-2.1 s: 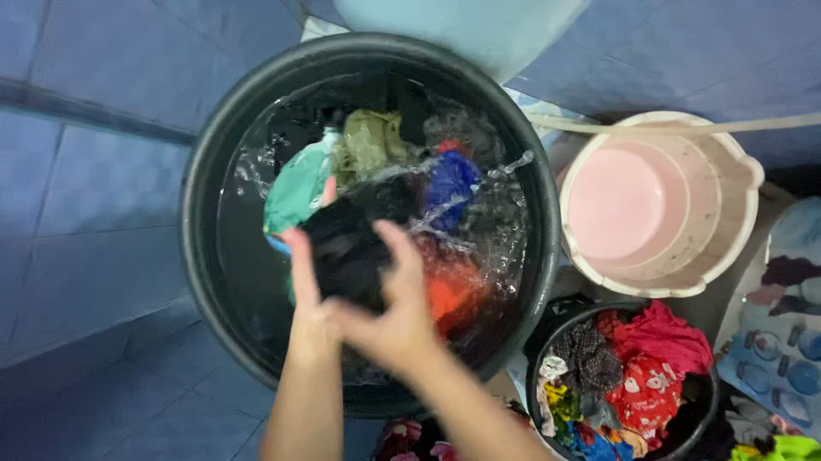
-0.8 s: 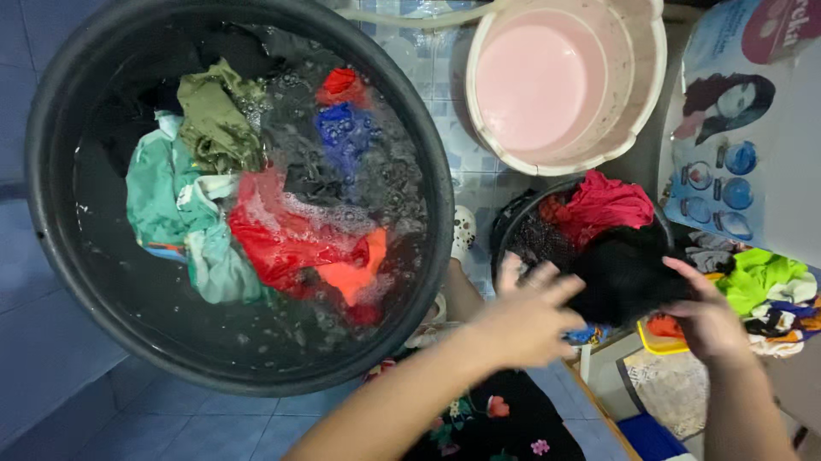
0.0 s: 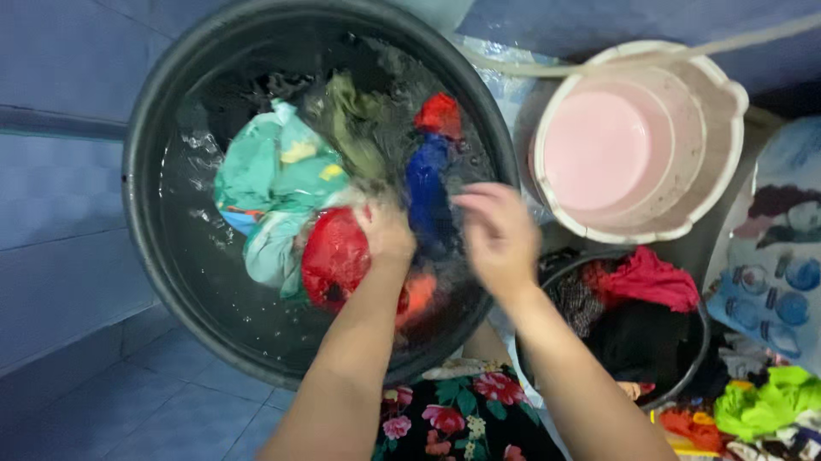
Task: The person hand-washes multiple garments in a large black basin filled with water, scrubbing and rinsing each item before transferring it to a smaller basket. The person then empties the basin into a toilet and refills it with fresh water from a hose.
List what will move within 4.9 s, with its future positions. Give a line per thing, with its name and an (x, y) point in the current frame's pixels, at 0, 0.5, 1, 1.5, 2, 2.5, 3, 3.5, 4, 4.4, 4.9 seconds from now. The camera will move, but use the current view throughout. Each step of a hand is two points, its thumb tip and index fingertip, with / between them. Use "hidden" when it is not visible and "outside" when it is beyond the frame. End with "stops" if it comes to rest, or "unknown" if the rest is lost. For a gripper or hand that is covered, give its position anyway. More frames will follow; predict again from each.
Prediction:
olive green garment: (355, 134) (307, 207) (357, 170) (374, 189) (238, 258) (391, 156) (391, 156) (393, 236) hidden hidden hidden
bunch of green, red and orange clothes: (321, 218) (321, 218) (321, 218) (321, 218) (321, 218) (367, 251) (365, 257) (320, 288) (394, 241) (639, 355) (758, 451)
left hand: (406, 216)/(400, 193) (284, 214)/(303, 194) (294, 220)/(260, 207) (366, 212)/(347, 192) (286, 243)/(323, 209) (331, 236)/(293, 228) (384, 240)/(369, 211) (335, 249)/(347, 230) (391, 250)/(405, 229) (645, 458)/(632, 417) outside
right hand: (472, 216)/(463, 204) (285, 250)/(309, 226) (384, 124)/(408, 118) (395, 204)/(395, 187) (278, 333)/(233, 282) (405, 182)/(436, 153) (411, 238)/(403, 202) (306, 377)/(312, 342) (396, 290)/(428, 242) (626, 341)/(656, 312) outside

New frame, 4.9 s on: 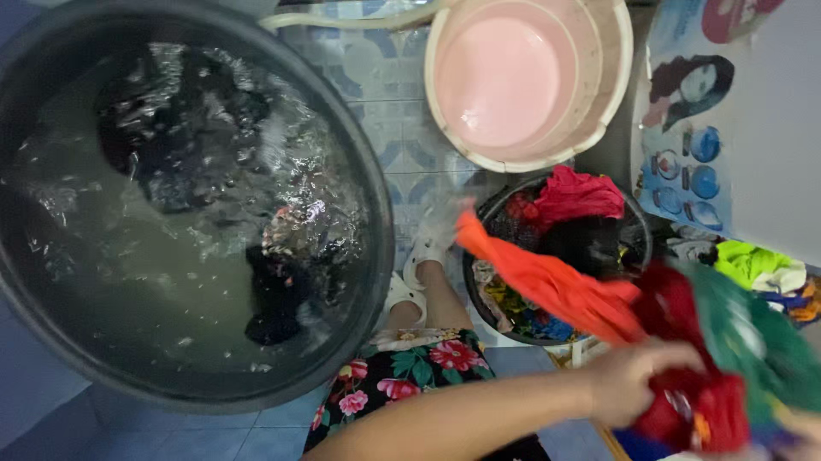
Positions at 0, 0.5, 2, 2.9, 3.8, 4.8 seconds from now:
bunch of green, red and orange clothes: (673, 333) (557, 251) (520, 243) stops
dark patterned garment: (301, 237) (301, 237) (200, 278) (277, 238) (131, 343) (566, 280)
left hand: (681, 410)/(699, 380) (548, 304)/(543, 292) (110, 254)/(151, 240) (245, 246)/(214, 216) (90, 379)/(73, 302) (339, 201)/(289, 142)
right hand: (729, 375)/(731, 346) (577, 290)/(618, 265) (72, 371)/(140, 350) (244, 195)/(252, 181) (129, 242)/(140, 225) (602, 258)/(608, 258)

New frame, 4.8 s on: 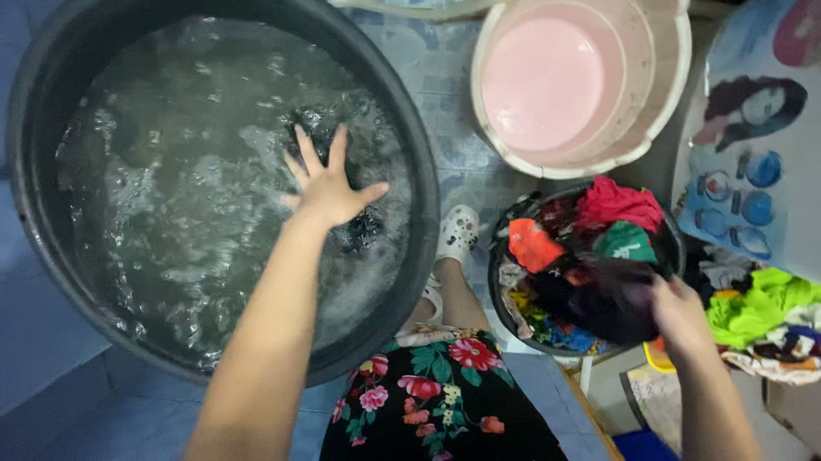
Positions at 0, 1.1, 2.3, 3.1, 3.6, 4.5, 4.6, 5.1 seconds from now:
large black basin: (224, 179) (224, 179) (224, 179) (226, 191) (226, 198) (260, 199) (262, 206) (321, 304)
dark patterned garment: (603, 295) (614, 282) stops
small black garment: (340, 186) (296, 277) (574, 228) (573, 213) stops
left hand: (387, 194)/(342, 129) (246, 250)/(284, 236) (445, 222)/(401, 173) (449, 218)/(406, 177) (438, 231)/(394, 180) (262, 350)/(252, 376) (266, 354)/(257, 380) (284, 441)/outside
right hand: (643, 276)/(647, 275) (399, 229)/(364, 206) (552, 254)/(568, 216) (397, 147)/(423, 121) (387, 145)/(417, 121) (391, 149)/(426, 129) (393, 153)/(429, 121) (467, 239)/(509, 212)

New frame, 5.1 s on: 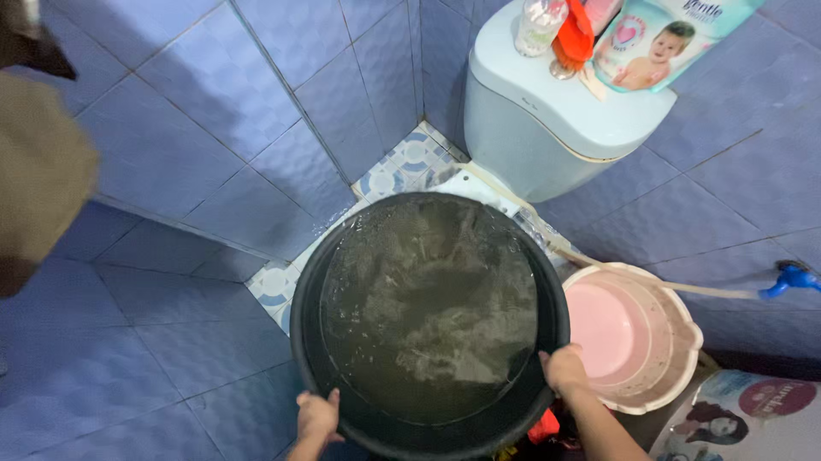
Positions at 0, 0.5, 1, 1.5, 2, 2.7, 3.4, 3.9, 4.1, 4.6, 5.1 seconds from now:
large black basin: (430, 325) (428, 356) (426, 352) (427, 359) (421, 369) (417, 386) (363, 338) (360, 303) (366, 279) (386, 280) (394, 283)
left hand: (336, 387)/(306, 398) (331, 418)/(303, 438) (322, 410)/(299, 429) (318, 420)/(290, 437) (299, 411)/(286, 425) (293, 402)/(282, 432) (352, 286)/(325, 292) (367, 267)/(338, 258) (282, 280)/(271, 274) (275, 325)/(267, 323) (293, 341)/(277, 336)
right hand: (541, 353)/(571, 357) (547, 379)/(579, 388) (540, 372)/(563, 397) (544, 381)/(558, 401) (550, 393)/(558, 412) (551, 410)/(555, 416) (500, 445)/(487, 419) (460, 421)/(464, 434) (474, 381)/(489, 389) (496, 344)/(499, 338) (515, 217)/(517, 212)

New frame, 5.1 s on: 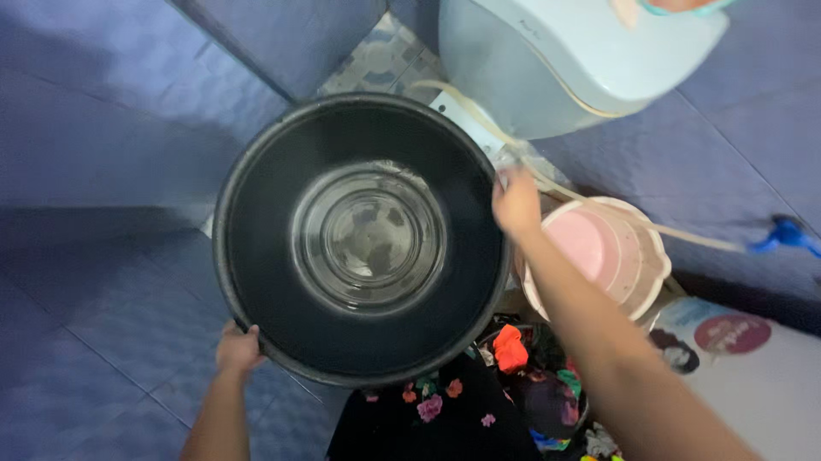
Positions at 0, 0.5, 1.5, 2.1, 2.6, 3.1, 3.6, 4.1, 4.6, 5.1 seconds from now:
large black basin: (363, 239) (373, 252) (397, 221) (408, 212) stops
white water hose: (571, 195) (552, 181) (532, 205) (529, 212) (559, 207) stops
left hand: (256, 328)/(237, 320) (274, 339)/(257, 334) (323, 310)/(308, 297) (441, 266)/(435, 220) (391, 318)/(391, 283) (390, 284)/(386, 261) (345, 287)/(345, 269) (584, 352)/(594, 342) outside outside
right hand: (499, 181)/(501, 173) (452, 124)/(452, 128) (436, 262)/(425, 253) (576, 231)/(577, 217) (794, 247)/outside (776, 262)/(782, 255) outside outside outside outside

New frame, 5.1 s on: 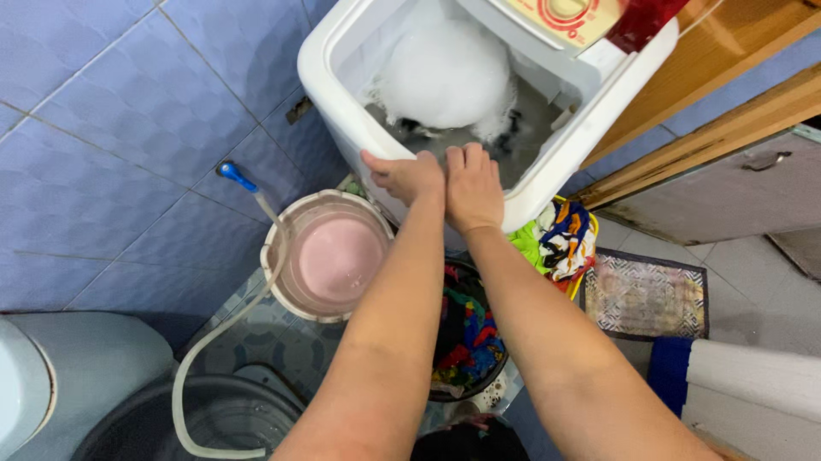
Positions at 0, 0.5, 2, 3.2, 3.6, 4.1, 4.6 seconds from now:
left hand: (423, 156)/(360, 154) (428, 143)/(361, 152) (425, 151)/(368, 151) (417, 149)/(364, 150) (416, 154)/(364, 152) (421, 149)/(367, 149) (399, 197)/(378, 156)
right hand: (450, 173)/(452, 154) (458, 171)/(458, 152) (455, 168)/(455, 163) (528, 222)/(524, 184) (527, 227)/(521, 186) (540, 240)/(533, 172) (630, 255)/(628, 210)

